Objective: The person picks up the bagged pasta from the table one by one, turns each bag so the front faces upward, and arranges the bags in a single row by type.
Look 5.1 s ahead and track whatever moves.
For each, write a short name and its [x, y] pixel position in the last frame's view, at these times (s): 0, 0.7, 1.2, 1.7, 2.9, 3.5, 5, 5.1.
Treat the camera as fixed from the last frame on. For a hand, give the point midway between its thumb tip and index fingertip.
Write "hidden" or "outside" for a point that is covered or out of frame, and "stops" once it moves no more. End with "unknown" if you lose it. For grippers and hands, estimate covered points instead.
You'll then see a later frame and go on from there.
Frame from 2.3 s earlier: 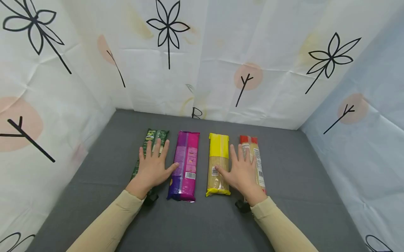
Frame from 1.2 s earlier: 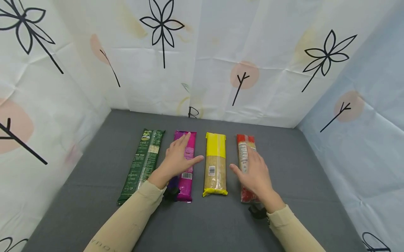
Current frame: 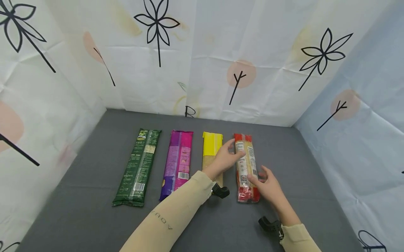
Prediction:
red pasta bag: [246, 167] [246, 167] [245, 166] [243, 164] [239, 148] [235, 149] [243, 155] [245, 154]
left hand: [239, 145] [241, 157] [240, 158] [237, 155] [236, 144] [232, 145] [238, 151] [240, 153]
right hand: [256, 171] [253, 176] [248, 176] [245, 170] [244, 164] [238, 166] [249, 167] [251, 167]

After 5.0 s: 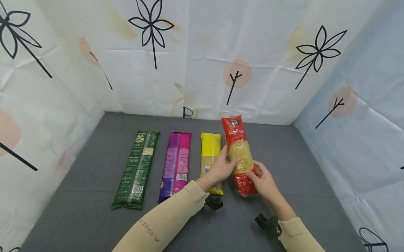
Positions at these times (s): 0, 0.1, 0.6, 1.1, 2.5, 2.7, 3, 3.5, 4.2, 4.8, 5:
red pasta bag: [240, 155] [242, 154] [252, 152] [254, 148] stops
left hand: [235, 150] [238, 152] [248, 169] [251, 172] [218, 153] [212, 151] [205, 149] [204, 148] [206, 153] stops
right hand: [247, 167] [249, 166] [258, 162] [260, 156] [241, 152] [236, 153] [226, 157] [220, 163] [215, 168] stops

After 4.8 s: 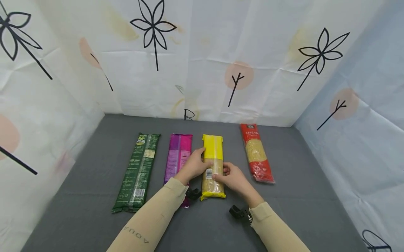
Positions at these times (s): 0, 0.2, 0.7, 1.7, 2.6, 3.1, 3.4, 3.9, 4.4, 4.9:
yellow pasta bag: [213, 165] [213, 165] [213, 165] [216, 155] [210, 153] [209, 155] [207, 158] [207, 163] [210, 160] [216, 159]
left hand: [207, 155] [207, 155] [207, 154] [208, 148] [201, 141] [198, 143] [197, 143] [201, 144] [207, 154] [212, 160]
right hand: [215, 171] [215, 171] [214, 169] [221, 159] [213, 161] [212, 165] [215, 163] [211, 172] [215, 168] [221, 166]

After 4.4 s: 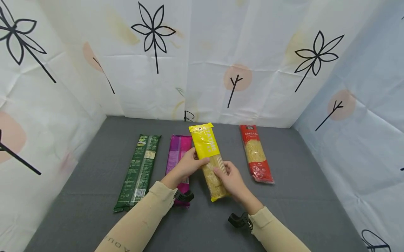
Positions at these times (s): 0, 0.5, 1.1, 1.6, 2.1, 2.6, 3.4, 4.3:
yellow pasta bag: [210, 160] [215, 159] [225, 149] stops
left hand: [207, 155] [211, 160] [223, 167] [222, 166] [221, 166] [216, 163] [180, 147] [175, 137]
right hand: [214, 168] [220, 166] [228, 155] [228, 155] [229, 155] [229, 153] [200, 159] [183, 175]

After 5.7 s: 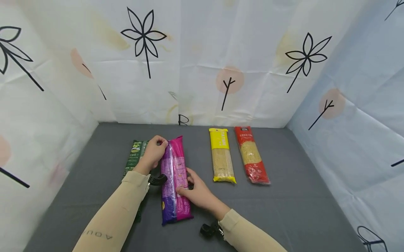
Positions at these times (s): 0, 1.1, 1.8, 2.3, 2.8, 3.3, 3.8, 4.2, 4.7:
purple and pink pasta bag: [175, 178] [185, 163] [182, 153] [181, 154] [180, 154] [181, 159] [180, 166] [185, 162] [191, 155]
left hand: [165, 142] [169, 133] [165, 131] [164, 133] [162, 131] [165, 130] [169, 134] [174, 140] [182, 153]
right hand: [179, 178] [187, 166] [184, 164] [182, 165] [183, 170] [189, 169] [187, 180] [190, 174] [193, 167]

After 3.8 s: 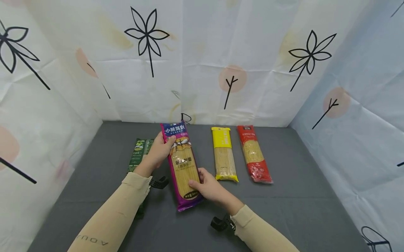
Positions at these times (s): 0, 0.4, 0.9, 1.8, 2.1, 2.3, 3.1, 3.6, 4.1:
purple and pink pasta bag: [182, 164] [187, 160] [193, 154] stops
left hand: [172, 132] [177, 139] [184, 151] [185, 155] [184, 161] [185, 161] [185, 162] [185, 162] [161, 147]
right hand: [189, 178] [192, 172] [195, 165] [196, 162] [199, 164] [197, 165] [198, 165] [199, 164] [178, 160]

